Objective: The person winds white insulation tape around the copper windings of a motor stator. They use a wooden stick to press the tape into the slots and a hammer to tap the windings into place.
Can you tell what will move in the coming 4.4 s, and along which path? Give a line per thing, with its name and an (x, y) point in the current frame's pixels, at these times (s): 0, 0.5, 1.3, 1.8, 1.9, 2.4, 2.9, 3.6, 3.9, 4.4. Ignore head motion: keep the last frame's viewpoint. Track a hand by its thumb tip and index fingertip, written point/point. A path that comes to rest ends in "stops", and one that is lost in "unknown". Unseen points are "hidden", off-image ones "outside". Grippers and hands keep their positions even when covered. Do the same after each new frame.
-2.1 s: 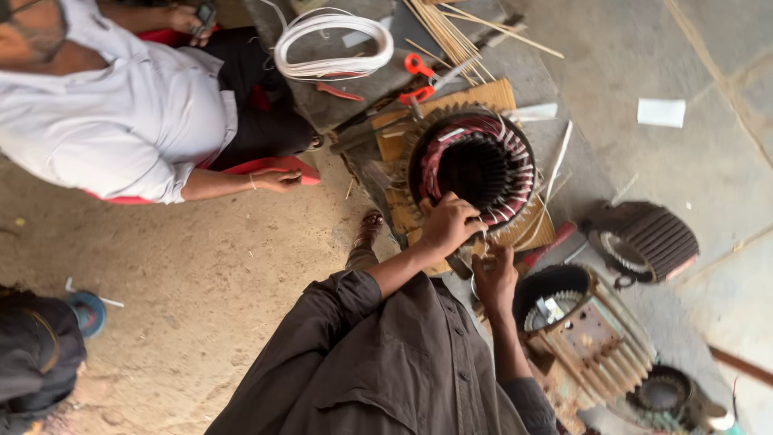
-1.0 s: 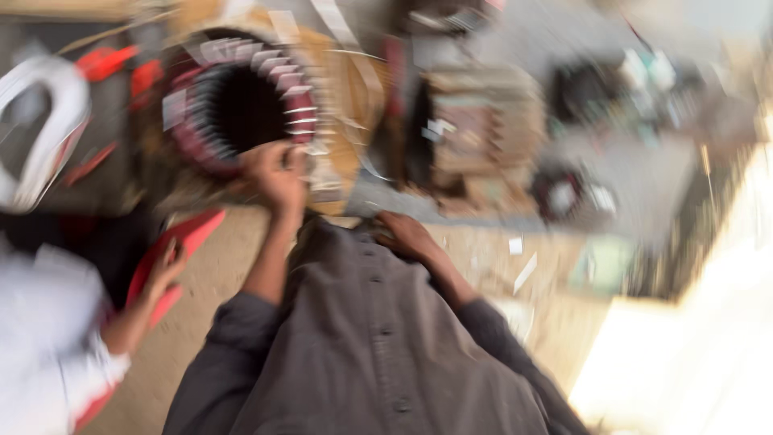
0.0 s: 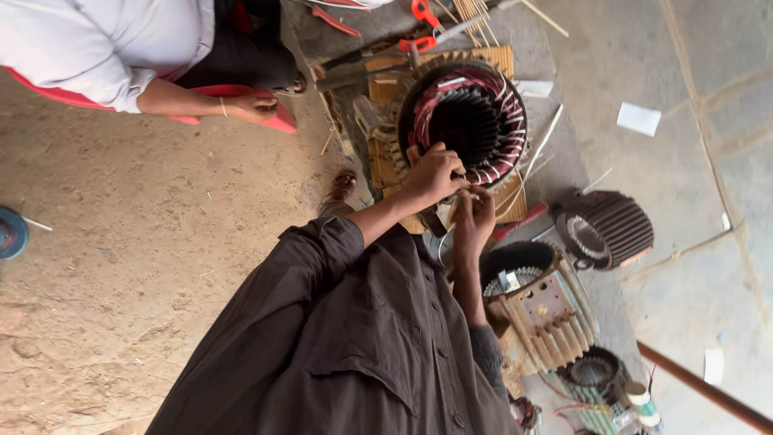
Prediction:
white binding tape: (469, 191) (464, 186) (460, 179) (460, 184) (460, 182) (463, 182) (460, 181) (453, 184) (444, 182) (457, 206)
left hand: (466, 185)/(458, 173) (466, 181)/(458, 170) (463, 176)/(460, 168) (472, 166)/(470, 109) (460, 171)/(469, 119) (453, 172)/(457, 121) (457, 177)/(422, 175) (444, 155)/(433, 167) (454, 172)/(450, 168) (461, 184)/(454, 177)
right hand: (464, 192)/(471, 187) (459, 188)/(477, 183) (457, 181)/(467, 187) (462, 158)/(464, 165) (461, 143)/(467, 160) (463, 138)/(467, 161) (452, 151)/(457, 153) (447, 144)/(460, 148) (462, 169)/(478, 168) (454, 226)/(466, 216)

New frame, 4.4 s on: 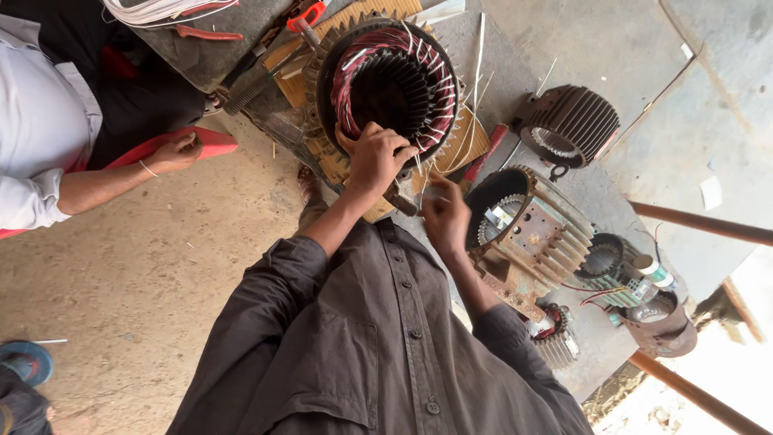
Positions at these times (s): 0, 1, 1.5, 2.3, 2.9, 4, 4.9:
white binding tape: (422, 172) (422, 141) (425, 152) (409, 141) (404, 144) (422, 193) (422, 193)
left hand: (416, 149)/(407, 143) (418, 140)/(393, 116) (419, 158)/(404, 126) (404, 129)/(375, 146) (399, 118)/(380, 135) (416, 152)/(333, 120) (417, 160)/(343, 117)
right hand: (427, 192)/(434, 177) (416, 135)/(421, 114) (429, 159)/(431, 154) (389, 116)/(408, 128) (403, 112)/(413, 121) (468, 123)/(474, 118) (455, 67)/(451, 74)

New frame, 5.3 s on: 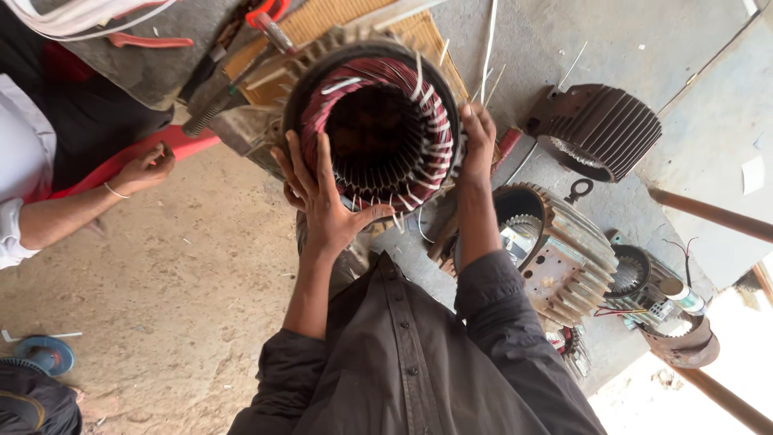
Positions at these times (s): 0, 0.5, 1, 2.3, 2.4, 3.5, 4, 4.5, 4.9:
red-faced mallet: (244, 75) (244, 75) (244, 75) (373, 177) (452, 206) (480, 253) (475, 256) (437, 210) (427, 214)
white binding tape: (418, 220) (418, 220) hidden hidden hidden (383, 191) (369, 192) (394, 210) (392, 214)
left hand: (395, 214)/(321, 138) (380, 220)/(319, 130) (371, 213)/(373, 186) (371, 216)/(374, 205) (368, 218)/(369, 210) (375, 195)/(362, 210) (378, 192)/(385, 206) (391, 228)/(396, 222) (392, 233)/(393, 225)
right hand: (469, 109)/(460, 114) (493, 145)/(486, 142) (207, 177)/(225, 155) (323, 242)/(340, 242) (382, 252)/(399, 259) (440, 297)/(450, 300) (458, 280)/(451, 278) (434, 233)/(442, 246) (424, 236)/(435, 251)

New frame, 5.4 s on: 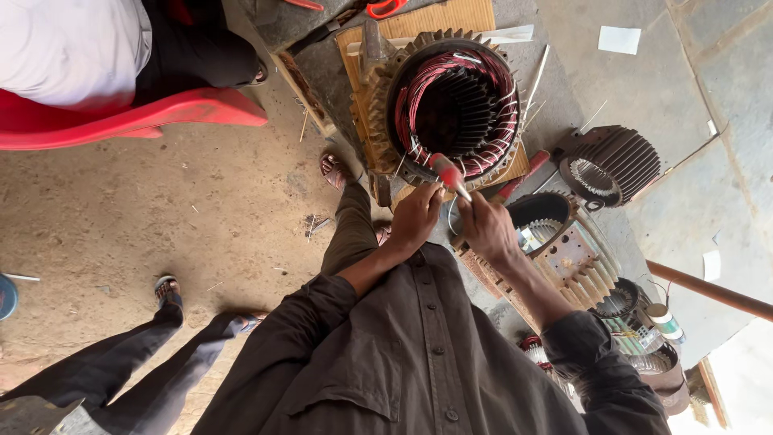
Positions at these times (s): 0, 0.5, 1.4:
red-faced mallet: (463, 193) (446, 188) (447, 181)
right hand: (466, 198)/(469, 218) (451, 201)/(458, 214) (451, 190)/(454, 211)

